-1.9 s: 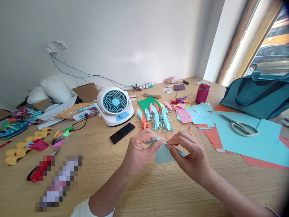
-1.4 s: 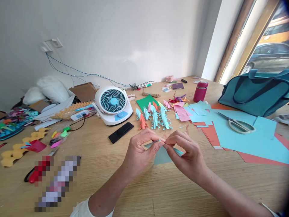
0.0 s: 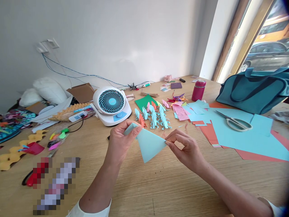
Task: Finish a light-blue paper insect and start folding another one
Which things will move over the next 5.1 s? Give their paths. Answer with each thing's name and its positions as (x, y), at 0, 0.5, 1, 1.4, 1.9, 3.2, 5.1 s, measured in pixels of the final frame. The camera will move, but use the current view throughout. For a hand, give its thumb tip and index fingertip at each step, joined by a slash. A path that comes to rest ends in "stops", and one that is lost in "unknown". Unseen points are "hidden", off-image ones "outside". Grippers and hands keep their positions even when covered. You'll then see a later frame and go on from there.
light-blue folded paper: (149, 143) (150, 145) (159, 151) (157, 144) (161, 147) (163, 145) (178, 153)
left hand: (142, 126)/(140, 129) (139, 125)/(142, 132) (144, 126)/(149, 129) (143, 125)/(148, 126) (142, 124)/(145, 124) (147, 134)/(144, 136) (165, 143)/(164, 146)
right hand: (167, 142)/(170, 148) (170, 142)/(173, 147) (176, 145)/(174, 143) (174, 143)/(174, 146) (174, 140)/(177, 147) (175, 138)/(180, 143) (170, 143)/(161, 147)

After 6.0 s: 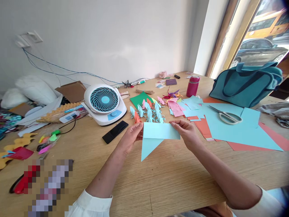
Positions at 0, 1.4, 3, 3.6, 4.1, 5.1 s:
light-blue folded paper: (156, 136) (151, 130) (143, 127) (135, 121) (136, 122) (137, 122)
white-handled scissors: (227, 117) (227, 117) hidden (174, 149) (172, 151) (172, 148)
left hand: (145, 124)/(149, 128) (156, 131)/(155, 129) (147, 130)/(146, 125) (133, 121)/(134, 116) (134, 122)/(136, 117) (146, 126)/(143, 121)
right hand: (172, 123)/(170, 124) (162, 130)/(162, 136) unknown

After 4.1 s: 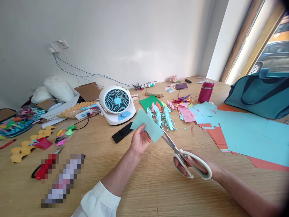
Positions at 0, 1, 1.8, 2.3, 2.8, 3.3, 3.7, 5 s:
light-blue folded paper: (146, 124) (147, 125) (148, 124) (155, 132) (169, 155) (169, 145) (166, 145) (167, 147)
white-handled scissors: (185, 158) (186, 155) (186, 156) (197, 173) outside outside (230, 216) (222, 214)
left hand: (144, 124)/(146, 119) (156, 129)/(153, 124) (152, 127)/(152, 124) (156, 134)/(154, 135) (172, 158)/(170, 156) (178, 153)/(176, 149) (178, 152)/(176, 148) (177, 154)/(176, 149)
right hand: (186, 157)/(178, 168) (187, 154)/(175, 164) (185, 155)/(177, 163) (195, 162)/(185, 178) (233, 207)/outside (233, 215)/outside (227, 211)/outside (218, 205)/outside

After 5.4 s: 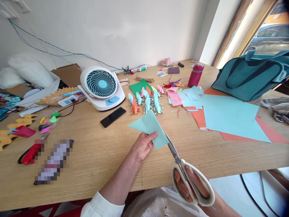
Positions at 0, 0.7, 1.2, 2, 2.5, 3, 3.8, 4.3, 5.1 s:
light-blue folded paper: (149, 127) (150, 128) (150, 128) (151, 129) (151, 130) (153, 130) (132, 125) (153, 149) (157, 136)
white-handled scissors: (186, 171) (183, 167) (180, 165) (178, 161) (177, 159) (177, 156) (187, 172) (183, 143) (180, 134)
left hand: (159, 133)/(158, 129) (160, 134)/(159, 130) (161, 135)/(161, 131) (161, 137)/(162, 132) (162, 138)/(163, 134) (164, 140)/(165, 136) (150, 128)/(147, 125) (153, 132)/(154, 126) (149, 129)/(145, 116)
right hand: (186, 165)/(176, 181) (183, 161)/(173, 177) (182, 159)/(171, 175) (181, 154)/(168, 169) (178, 151)/(166, 166) (178, 149)/(166, 163) (188, 174)/(176, 178) (170, 148)/(172, 145) (171, 139)/(174, 136)

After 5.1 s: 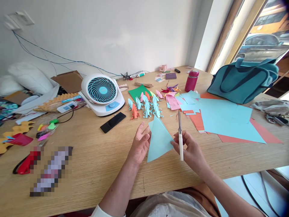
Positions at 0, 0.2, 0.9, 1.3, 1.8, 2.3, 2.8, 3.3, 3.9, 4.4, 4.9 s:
light-blue folded paper: (158, 140) (158, 138) (149, 136) (148, 136) (152, 137) (152, 136) (151, 137) (153, 137) stops
white-handled scissors: (181, 137) (181, 137) (186, 168) (182, 169) (181, 165) (183, 166) (183, 166) (181, 165) (181, 162) (184, 160) (190, 135)
left hand: (151, 133)/(146, 121) (157, 137)/(154, 125) (145, 130)/(146, 129) (144, 131)/(147, 129) (153, 135)/(152, 131) (154, 136)/(152, 131) (154, 136)/(152, 131) (155, 137)/(154, 131) (156, 137)/(154, 131) (156, 137)/(154, 130) (156, 136)/(152, 129)
right hand: (172, 142)/(175, 139) (171, 142)/(175, 138) (189, 166)/(173, 176) (182, 167)/(169, 182) (181, 164)/(169, 176) (181, 164)/(172, 175) (178, 162)/(174, 177) (177, 162)/(172, 175) (175, 159)/(170, 172) (178, 156)/(173, 169) (187, 137)/(194, 139)

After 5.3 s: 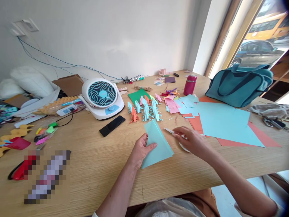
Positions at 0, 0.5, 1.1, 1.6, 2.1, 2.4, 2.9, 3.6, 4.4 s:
light-blue folded paper: (156, 146) (155, 146) (154, 143) (152, 132) (153, 137) (152, 134) (155, 138) (158, 138) (155, 154)
light-blue paper offcut strip: (163, 136) (173, 124) (188, 99) stops
left hand: (159, 144)/(156, 135) (157, 141)/(154, 136) (152, 136)/(151, 134) (150, 130)/(147, 127) (150, 131)/(150, 127) (148, 127)/(150, 127) (133, 123)/(146, 122) (148, 131)/(147, 128) (154, 151)/(159, 145)
right hand: (174, 134)/(173, 134) (177, 122)/(178, 127) (180, 111)/(178, 112) (159, 141)/(155, 133) (160, 145)/(156, 138) (162, 141)/(158, 139) (168, 131)/(165, 132) (169, 128)/(167, 127) (164, 148)/(160, 147)

